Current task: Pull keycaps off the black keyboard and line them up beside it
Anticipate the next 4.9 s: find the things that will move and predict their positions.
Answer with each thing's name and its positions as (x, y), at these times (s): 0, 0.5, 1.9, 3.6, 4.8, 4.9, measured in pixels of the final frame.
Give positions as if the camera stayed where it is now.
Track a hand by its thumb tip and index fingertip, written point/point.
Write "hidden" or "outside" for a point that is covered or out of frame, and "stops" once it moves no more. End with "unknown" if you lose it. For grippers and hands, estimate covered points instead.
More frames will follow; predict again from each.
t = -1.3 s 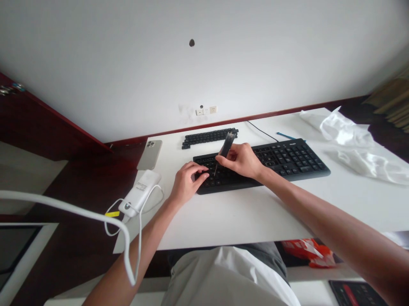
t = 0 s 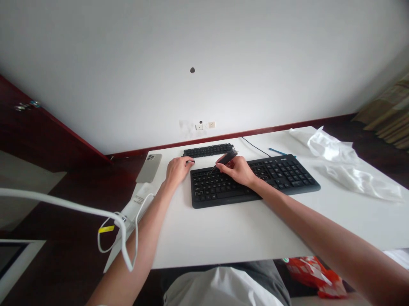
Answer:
black keycap puller with brush end: (226, 159) (227, 158) (199, 180) (194, 188) (186, 197) (188, 193)
left hand: (193, 163)/(193, 161) (192, 164)/(193, 160) (181, 149)/(182, 159) unknown
right hand: (216, 165)/(217, 166) (216, 164)/(218, 166) (206, 187)/(193, 173) (203, 191)/(190, 183) (195, 202)/(184, 192) (198, 198)/(188, 188)

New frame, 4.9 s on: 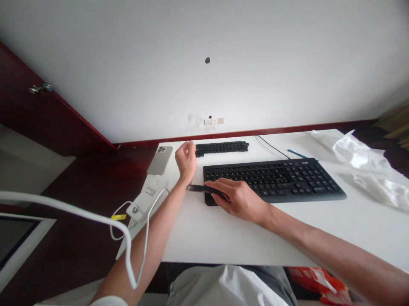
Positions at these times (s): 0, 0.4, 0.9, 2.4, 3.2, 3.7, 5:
black keycap puller with brush end: (204, 190) (210, 180) (199, 196) (207, 180) (205, 186) (200, 195) (241, 155)
left hand: (191, 142)/(193, 154) (190, 143)/(192, 153) (190, 144)/(191, 154) (194, 142)/(194, 155) (193, 143)/(194, 155) (193, 142)/(193, 155) (215, 161)/(210, 170)
right hand: (215, 195)/(204, 184) (218, 188)/(208, 177) (213, 200)/(199, 192) (220, 187)/(207, 180) (218, 191)/(206, 183) (214, 198)/(201, 192) (241, 157)/(241, 158)

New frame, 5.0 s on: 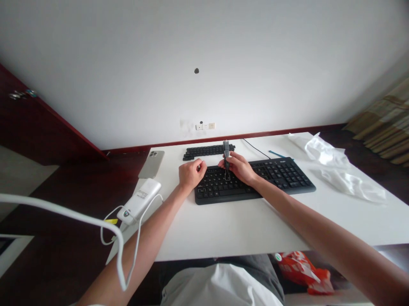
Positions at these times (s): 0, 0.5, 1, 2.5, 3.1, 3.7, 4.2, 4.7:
black keycap puller with brush end: (226, 156) (227, 175) (228, 179) (227, 185) (227, 180) (246, 161) (237, 159) (243, 159)
left hand: (203, 162)/(199, 172) (195, 153)/(196, 165) (207, 157)/(206, 171) (204, 159)/(203, 169) (197, 156)/(198, 166) (209, 170)/(207, 178) (208, 176)/(206, 183) (211, 178)/(211, 182)
right hand: (226, 158)/(226, 159) (218, 185)/(205, 186) (220, 200)/(200, 199) (221, 199)/(197, 198) (217, 182)/(197, 179) (228, 158)/(227, 160) (225, 164)/(223, 159) (228, 160)/(226, 157)

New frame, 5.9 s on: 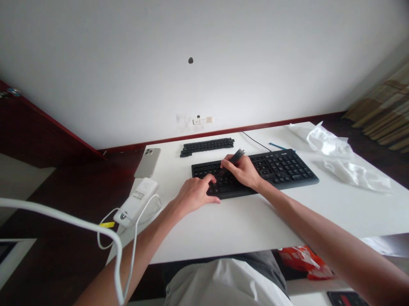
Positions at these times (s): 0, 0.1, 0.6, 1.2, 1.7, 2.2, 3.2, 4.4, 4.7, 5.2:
black keycap puller with brush end: (235, 159) (235, 159) (236, 159) (229, 158) (227, 164) (221, 174) (218, 184) (226, 174) (228, 175) (235, 168)
left hand: (220, 202)/(215, 185) (220, 202)/(215, 185) (220, 202)/(214, 184) (219, 200)/(213, 184) (217, 193)/(212, 183) (216, 193)/(211, 186) (213, 185)/(211, 185) stops
right hand: (222, 161)/(223, 168) (222, 162)/(222, 169) (223, 163)/(223, 170) (219, 166)/(221, 170) (216, 175)/(216, 174) (214, 185)/(213, 182) (219, 184)/(213, 182) (215, 186)/(215, 185) (218, 186)/(214, 185) (224, 180)/(218, 180)

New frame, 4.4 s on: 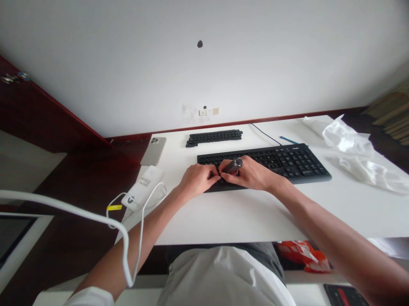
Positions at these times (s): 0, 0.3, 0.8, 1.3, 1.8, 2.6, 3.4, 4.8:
black keycap puller with brush end: (233, 166) (235, 167) (243, 159) (241, 157) (241, 156) (239, 154) (252, 144) (247, 146)
small black keycap: (219, 176) (219, 176) (221, 175) (220, 170) (208, 166) (206, 163) hidden hidden
left hand: (219, 177)/(216, 177) (218, 177)/(219, 175) (220, 179)/(220, 174) (221, 175)/(218, 173) (213, 166)/(211, 168) (216, 162)/(212, 161) (207, 164)/(209, 158) (206, 161)/(203, 164)
right hand: (221, 177)/(221, 176) (225, 177)/(220, 176) (230, 171)/(224, 171) (228, 167)/(223, 163) (226, 164)/(221, 157) (225, 160)/(221, 155) (235, 146)/(234, 143) (231, 150)/(230, 146)

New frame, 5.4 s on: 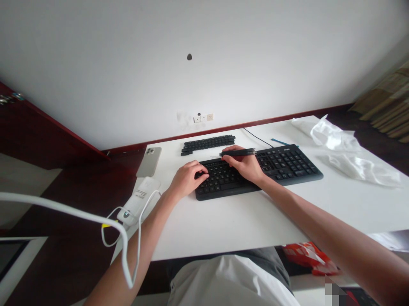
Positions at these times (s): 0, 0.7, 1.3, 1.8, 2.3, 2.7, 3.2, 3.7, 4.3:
black keycap puller with brush end: (238, 152) (237, 153) (238, 153) (232, 161) (220, 182) stops
small black keycap: hidden (206, 174) (203, 172) (204, 170) (200, 168) (197, 166) (197, 162) (193, 157) (190, 158)
left hand: (207, 175)/(208, 174) (209, 177)/(211, 175) (204, 174)/(208, 174) (204, 173)/(208, 168) (201, 171)/(201, 162) (197, 168)/(197, 150) (198, 164)/(191, 147) (193, 155)/(192, 150) (190, 153)/(192, 150)
right hand: (224, 156)/(223, 152) (223, 156)/(223, 153) (224, 156)/(223, 153) (224, 163)/(218, 157) (225, 169)/(214, 173) (211, 167)/(204, 167) (199, 161)/(191, 164) (194, 160)/(190, 158) (192, 157)/(191, 157)

